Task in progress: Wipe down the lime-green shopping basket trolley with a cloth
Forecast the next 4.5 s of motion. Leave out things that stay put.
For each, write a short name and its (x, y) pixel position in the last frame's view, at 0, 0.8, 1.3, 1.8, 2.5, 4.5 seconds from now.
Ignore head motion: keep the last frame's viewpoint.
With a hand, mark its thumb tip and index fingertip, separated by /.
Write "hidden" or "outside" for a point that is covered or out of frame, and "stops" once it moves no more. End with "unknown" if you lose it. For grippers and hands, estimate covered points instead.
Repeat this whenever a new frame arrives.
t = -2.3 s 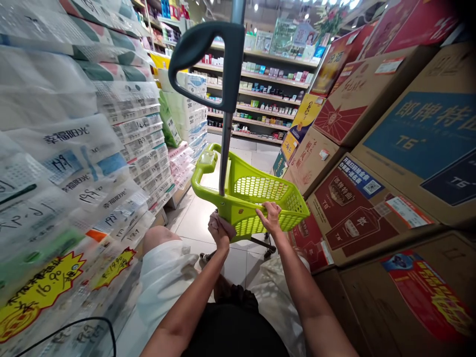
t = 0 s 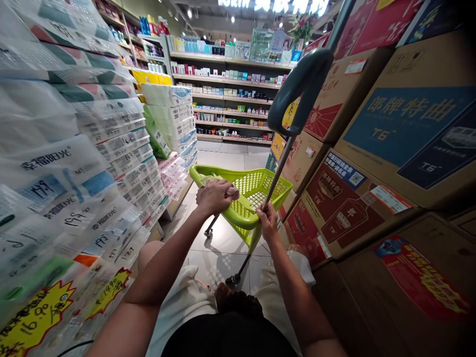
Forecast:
lime-green shopping basket trolley: (244, 198) (243, 202) (242, 201) (241, 203) (240, 206) (230, 207)
pale pink cloth: (217, 185) (228, 194) (230, 189) (202, 186) hidden hidden
left hand: (231, 193)/(230, 191) (235, 191)/(230, 192) (235, 184)/(231, 186) (205, 180)/(205, 187) unknown
right hand: (257, 210)/(257, 212) (259, 217)/(255, 226) (257, 217)/(256, 229) (270, 217)/(271, 229) (266, 208)/(270, 222) (273, 216)/(274, 226)

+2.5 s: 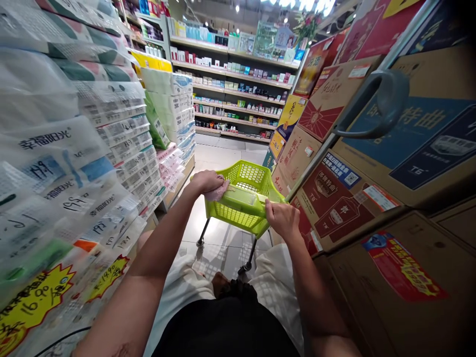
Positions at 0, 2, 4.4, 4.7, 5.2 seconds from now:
lime-green shopping basket trolley: (242, 198) (232, 199) (232, 188) (236, 185) (244, 188)
pale pink cloth: hidden hidden (200, 201) (218, 199) (222, 185)
right hand: (268, 201)/(270, 215) (274, 209)/(274, 218) (245, 194)/(242, 188) (237, 195)/(238, 205) (259, 195)/(257, 205)

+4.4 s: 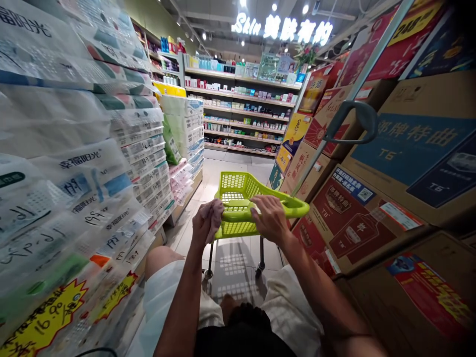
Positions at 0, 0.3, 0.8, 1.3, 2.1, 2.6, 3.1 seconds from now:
lime-green shopping basket trolley: (245, 203) (249, 200) (256, 204) (258, 202) (253, 203) stops
pale pink cloth: (213, 216) (231, 214) (234, 200) (233, 222) (229, 211) (228, 215) hidden
left hand: (214, 208)/(215, 203) (232, 211)/(237, 203) (242, 203)/(245, 198) (233, 214)/(234, 211) (230, 213)/(233, 206) (230, 218)/(228, 211) unknown
right hand: (259, 209)/(255, 203) (250, 210)/(251, 220) (271, 211)/(270, 221) (273, 213)/(272, 224) (279, 218)/(277, 229) (276, 217)/(276, 229) (281, 221)/(280, 233)

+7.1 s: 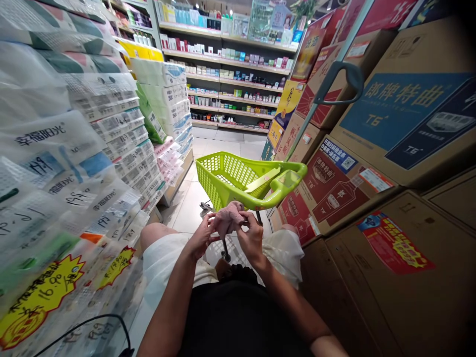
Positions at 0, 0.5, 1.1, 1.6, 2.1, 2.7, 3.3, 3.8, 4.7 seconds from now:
pale pink cloth: (228, 218) (225, 226) (229, 218) (242, 198) (251, 196) (231, 213) (234, 204) (247, 195) (241, 190)
left hand: (217, 215)/(218, 214) (219, 222)/(225, 214) (239, 219)/(239, 218) (241, 207)/(246, 199) (245, 206)/(251, 199) (235, 214)/(236, 204) (237, 210)/(239, 200) (236, 204)/(247, 191) (229, 195)/(242, 189)
right hand: (237, 223)/(237, 216) (232, 225)/(228, 226) (263, 194)/(260, 205) (290, 197)/(262, 199) (294, 196)/(266, 202) (304, 192)/(280, 201) (265, 194)/(262, 197) (281, 194)/(271, 196) (260, 188)/(255, 188)

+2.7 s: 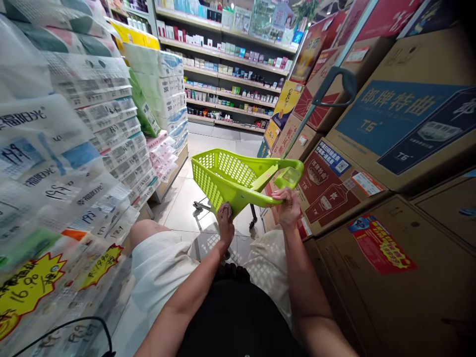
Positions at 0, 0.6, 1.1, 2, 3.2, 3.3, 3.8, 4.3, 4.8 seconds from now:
pale pink cloth: (225, 210) (229, 201) (243, 193) (237, 188) (187, 178) (185, 177) (178, 182) (211, 192) (258, 200)
left hand: (229, 211)/(230, 202) (232, 208)/(234, 198) (231, 201)/(243, 189) (224, 193)/(238, 187) (185, 184)/(196, 179) (181, 183)/(192, 176) (185, 193)/(186, 182) (210, 200)/(216, 189) (253, 203)/(261, 199)
right hand: (300, 192)/(276, 201) (261, 193)/(258, 196) (277, 193)/(267, 195) (257, 186)/(251, 187) (236, 188)/(236, 194) (237, 188)/(236, 194) (243, 187)/(240, 187) (252, 188)/(247, 188) (276, 188)/(267, 187)

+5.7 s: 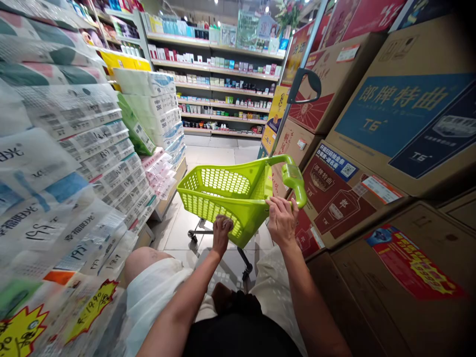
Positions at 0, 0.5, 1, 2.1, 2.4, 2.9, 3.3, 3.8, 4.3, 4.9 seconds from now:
pale pink cloth: (224, 222) (204, 213) (195, 200) (191, 208) (182, 219) (185, 218) (180, 205) (186, 208) (183, 201) (184, 205)
left hand: (225, 229)/(232, 222) (206, 217)/(211, 211) (198, 212)/(203, 207) (192, 221)/(198, 213) (189, 223)/(194, 219) (186, 228)/(190, 224) (185, 210)/(190, 209) (186, 211)/(192, 209) (185, 209)/(189, 200) (192, 212)/(189, 201)
right hand: (273, 209)/(264, 202) (253, 207)/(248, 201) (236, 202)/(238, 207) (231, 197)/(229, 203) (231, 198)/(228, 206) (224, 203)/(222, 207) (215, 216)/(213, 220) (221, 217)/(220, 224) (225, 216)/(223, 224) (228, 216)/(226, 223)

